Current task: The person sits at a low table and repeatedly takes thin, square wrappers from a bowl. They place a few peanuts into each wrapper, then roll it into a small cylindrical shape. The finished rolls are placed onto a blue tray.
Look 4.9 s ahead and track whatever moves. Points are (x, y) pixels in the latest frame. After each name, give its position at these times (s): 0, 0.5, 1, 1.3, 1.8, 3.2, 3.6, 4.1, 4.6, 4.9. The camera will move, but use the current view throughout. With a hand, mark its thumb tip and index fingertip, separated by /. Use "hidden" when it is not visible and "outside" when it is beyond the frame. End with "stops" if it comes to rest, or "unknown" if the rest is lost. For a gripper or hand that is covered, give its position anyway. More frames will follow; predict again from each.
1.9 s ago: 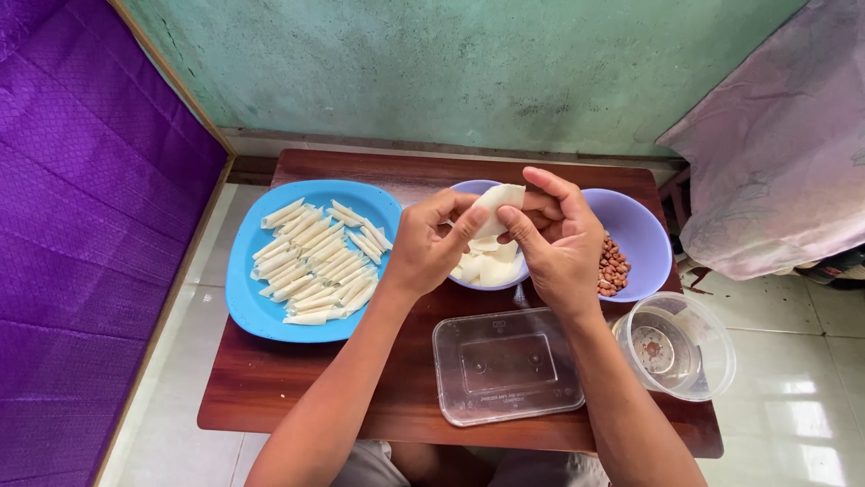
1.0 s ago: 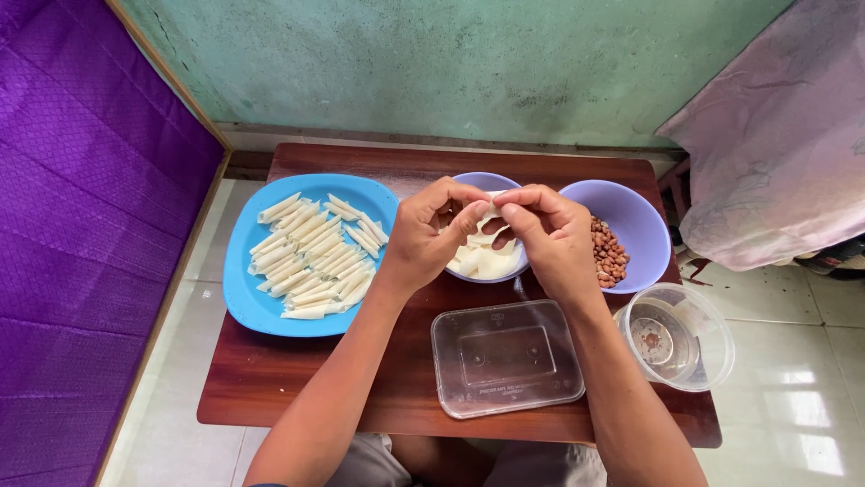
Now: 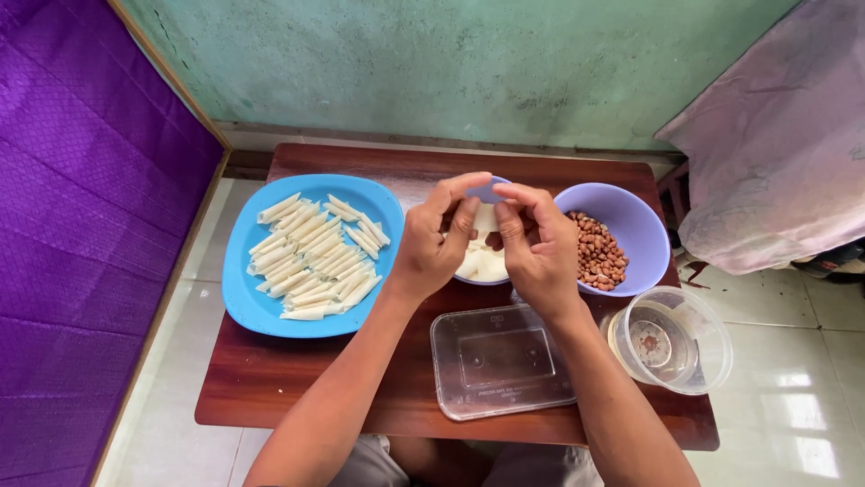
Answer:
thin white square wrapper: (485, 216) (488, 213) (491, 214) (499, 230) (535, 333) (537, 380) stops
left hand: (472, 201)/(484, 173) (461, 192)/(477, 165) (460, 191)/(482, 169) (485, 231)/(500, 212) (484, 327)/(491, 320) (558, 287)/(561, 264) (535, 277)/(561, 257) (544, 354)/(545, 340) (544, 369)/(541, 349) (583, 324)/(590, 305)
right hand: (499, 203)/(496, 185) (513, 200)/(509, 179) (518, 195)/(513, 176) (540, 203)/(509, 194) (559, 339)/(561, 331) (619, 275)/(607, 257) (585, 264)/(577, 249) (621, 258)/(595, 244) (622, 266)/(609, 260) (595, 261)/(588, 260)

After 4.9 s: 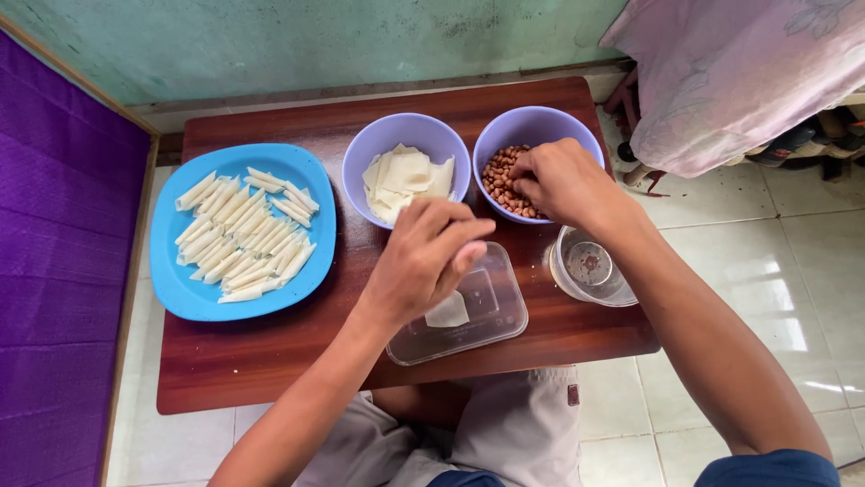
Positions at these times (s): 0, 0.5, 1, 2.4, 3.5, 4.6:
thin white square wrapper: (446, 310) (446, 310) (446, 310) (434, 305) (427, 287) (426, 286)
few reddish-brown peanuts: hidden (516, 168) (522, 168) (477, 271) hidden hidden
left hand: (480, 246)/(493, 227) (489, 206)/(500, 190) (462, 240)/(473, 222) (426, 298)/(436, 282) (424, 310)/(419, 310) (422, 308)/(419, 307)
right hand: (522, 184)/(517, 184) (528, 169)/(523, 167) (533, 171)/(526, 167) (488, 276)/(484, 264) (431, 305)/(428, 303) (428, 306)/(426, 303)

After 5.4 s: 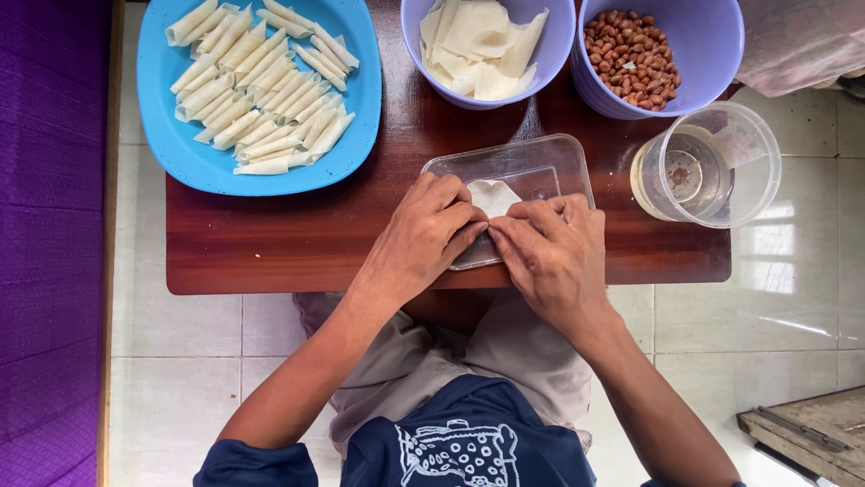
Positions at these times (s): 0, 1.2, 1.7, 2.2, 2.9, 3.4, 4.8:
left hand: (483, 224)/(478, 224) (481, 226)/(479, 224) (474, 213)/(477, 205) (476, 217)/(480, 211) (485, 217)/(480, 215) (483, 222)/(482, 209) (473, 218)/(473, 213)
right hand: (493, 226)/(492, 224) (496, 232)/(489, 224) (495, 234)/(496, 220) (488, 238)/(495, 207) (493, 220)/(490, 207) (492, 216)/(500, 214) (494, 222)/(492, 220)

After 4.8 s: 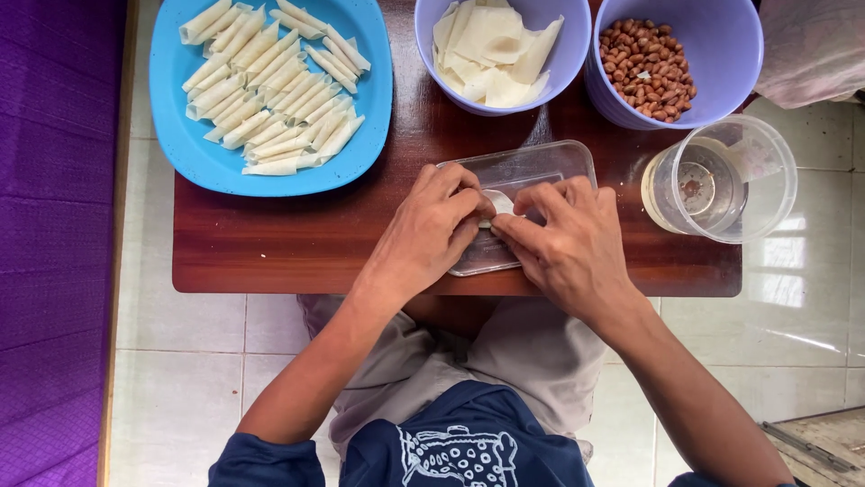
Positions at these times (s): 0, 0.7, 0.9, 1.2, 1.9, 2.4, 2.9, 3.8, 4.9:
thin white square wrapper: (495, 207) (494, 206) (494, 208) (496, 203) (493, 201) (495, 200) (487, 196) (511, 212) (480, 259)
left hand: (483, 222)/(483, 217) (485, 227)/(482, 221) (486, 227)/(487, 210) (485, 219)/(484, 213) (486, 218)/(486, 206) (486, 212)/(486, 198) (477, 206)/(476, 169) (516, 233)/(513, 211) (508, 286)/(496, 226)
right hand: (504, 226)/(502, 224) (514, 231)/(499, 224) (515, 235)/(501, 219) (507, 230)/(496, 209) (502, 216)/(498, 199) (501, 219)/(495, 203) (495, 206)/(495, 188) (523, 223)/(502, 241) (491, 274)/(465, 265)

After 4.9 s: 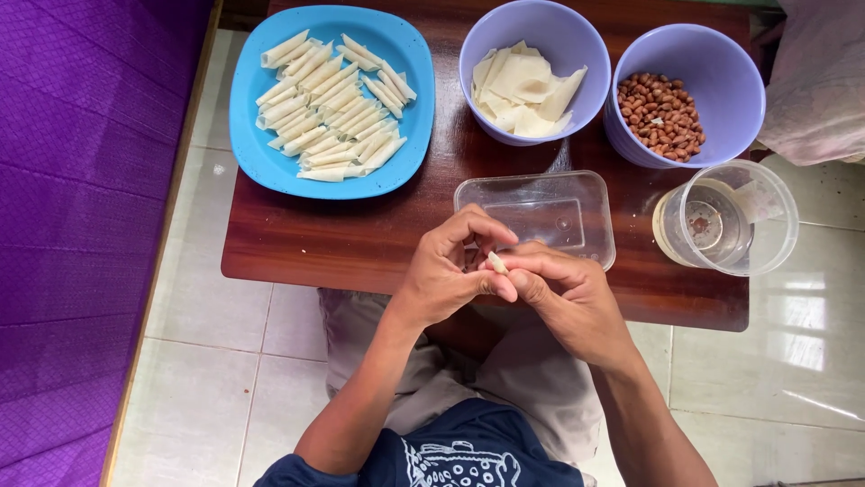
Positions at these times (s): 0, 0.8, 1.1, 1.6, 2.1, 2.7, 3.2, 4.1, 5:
thin white square wrapper: (497, 264) (512, 263) (492, 304) (491, 326) (494, 323) (499, 314) (463, 285) (343, 33) (344, 46)
left hand: (522, 290)/(513, 237) (484, 245)/(485, 242) (469, 272)/(507, 286) (471, 303)/(516, 316) (472, 301)/(516, 312) (480, 289)/(515, 286) (437, 269)/(468, 266) (260, 26)/(267, 20) (276, 21)/(286, 9)
right hand: (507, 275)/(484, 267) (518, 274)/(509, 270) (494, 312)/(487, 300) (493, 333)/(489, 320) (492, 332)/(492, 319) (502, 326)/(500, 313) (460, 308)/(452, 297) (365, 39)/(377, 46) (371, 15)/(374, 20)

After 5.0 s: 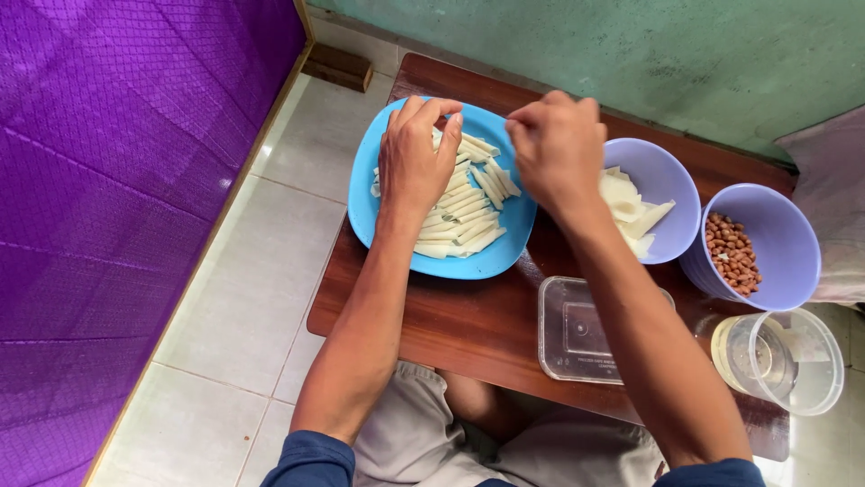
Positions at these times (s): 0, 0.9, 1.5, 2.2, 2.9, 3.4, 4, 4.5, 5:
thin white square wrapper: hidden (658, 186) (613, 183) (653, 186) (642, 184) (647, 177) (652, 185) stops
left hand: (455, 117)/(461, 109) (650, 152)/(654, 143) (646, 151)/(656, 144) (651, 173)/(667, 163) (636, 152)/(652, 134) (657, 177)/(655, 179) (644, 154)/(644, 178) (663, 156)/(664, 174) (649, 152)/(659, 163)
right hand: (514, 124)/(512, 128) (670, 183)/(666, 165) (617, 208)/(612, 203) (672, 182)/(675, 163) (662, 179)/(678, 158) (672, 173)/(672, 145) (697, 163)/(660, 187) (686, 169)/(682, 152) (649, 176)/(676, 140)

